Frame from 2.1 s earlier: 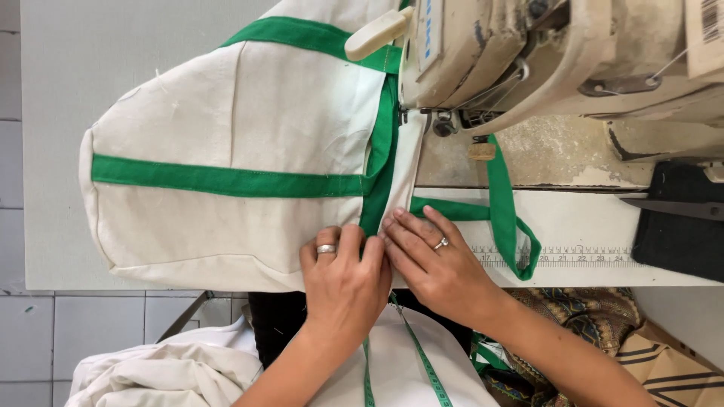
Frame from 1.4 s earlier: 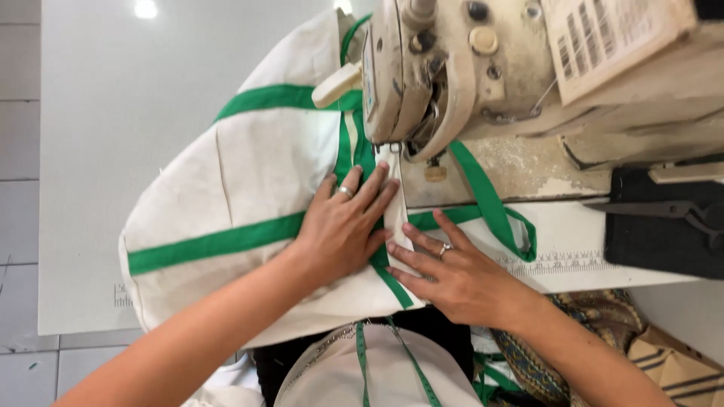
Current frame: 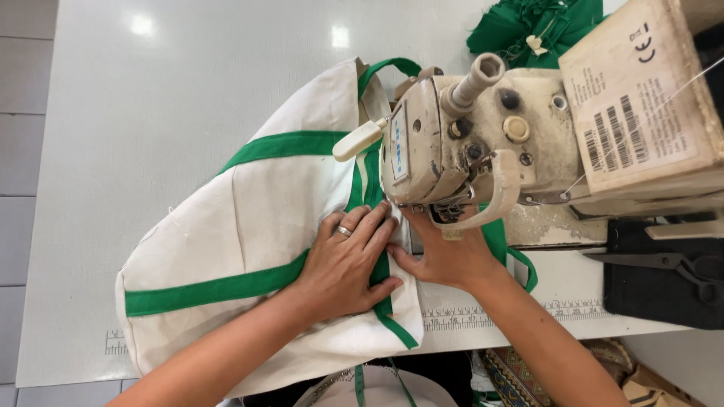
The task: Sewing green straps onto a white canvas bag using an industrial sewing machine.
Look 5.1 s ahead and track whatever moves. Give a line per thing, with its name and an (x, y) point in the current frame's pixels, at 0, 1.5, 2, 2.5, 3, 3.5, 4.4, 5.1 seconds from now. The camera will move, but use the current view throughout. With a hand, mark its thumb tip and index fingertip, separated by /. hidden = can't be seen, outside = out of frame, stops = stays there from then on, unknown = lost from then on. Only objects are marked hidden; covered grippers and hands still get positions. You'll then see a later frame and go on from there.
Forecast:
white canvas bag with green straps: (277, 232) (274, 211) (284, 195) (279, 176) (277, 174) (272, 170) (257, 200) (269, 165)
left hand: (397, 284)/(395, 217) (395, 267)/(394, 213) (399, 252)/(390, 227) (399, 230)/(379, 207) (395, 269)/(388, 245) (380, 280)/(395, 234) (367, 329)/(363, 332) (389, 293)/(377, 248)
right hand: (394, 246)/(391, 202) (394, 231)/(404, 202) (398, 227)/(415, 199) (387, 216)/(401, 179) (398, 257)/(398, 221) (391, 257)/(408, 210) (395, 237)/(414, 181) (398, 285)/(384, 262)

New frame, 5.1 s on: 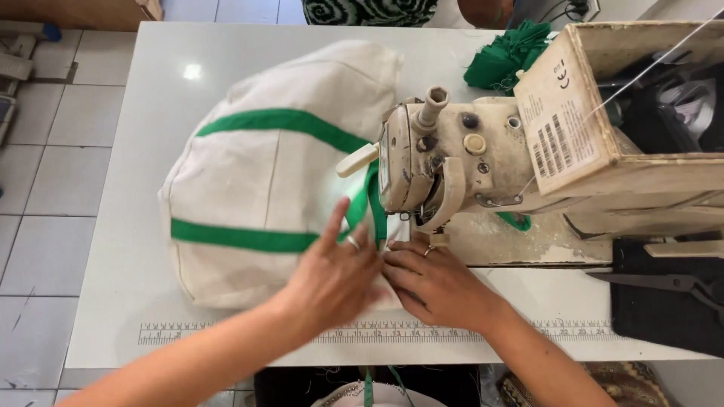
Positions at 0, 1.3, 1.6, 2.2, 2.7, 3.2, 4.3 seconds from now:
white canvas bag with green straps: (283, 181) (257, 211) (254, 209) (252, 206) (251, 203) (259, 204) (247, 224)
left hand: (385, 298)/(377, 258) (377, 321)/(359, 314) (369, 314)/(359, 316) (374, 309)/(359, 313) (342, 322)/(355, 300) (375, 310)/(368, 312) (373, 332)/(361, 322)
right hand: (393, 290)/(381, 269) (383, 292)/(383, 285) (385, 288)/(391, 285) (386, 277)/(398, 280) (390, 272)/(399, 276) (393, 270)/(391, 273) (384, 267)/(400, 272)

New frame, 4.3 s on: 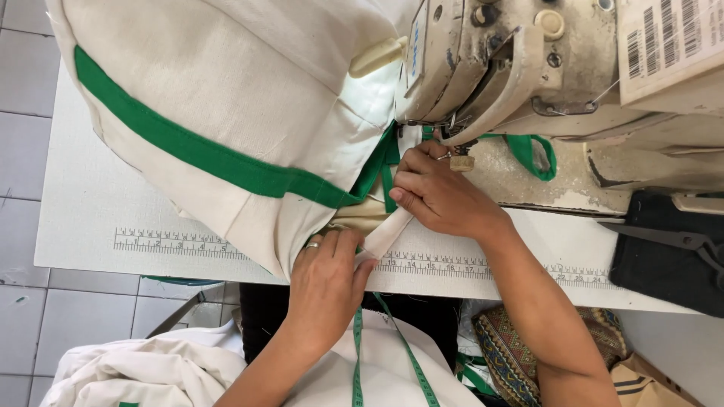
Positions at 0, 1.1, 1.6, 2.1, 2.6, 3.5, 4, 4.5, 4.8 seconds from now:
white canvas bag with green straps: (238, 124) (240, 117) (248, 88) (255, 77) (248, 67) (245, 42) (254, 13) (235, 93) (234, 109)
left hand: (371, 259)/(359, 247) (366, 258)/(358, 255) (408, 261)/(395, 238) (398, 244)/(383, 216) (390, 238)/(406, 183) (388, 198)/(399, 149) (389, 166)/(383, 124) (359, 284)/(361, 287) (408, 245)/(416, 206)
right hand: (393, 191)/(408, 200) (377, 201)/(397, 198) (396, 247)/(395, 235) (407, 234)/(394, 224) (403, 236)/(392, 222) (407, 213)/(389, 194) (409, 193)/(389, 172) (411, 197)/(390, 167) (410, 200)/(393, 186)

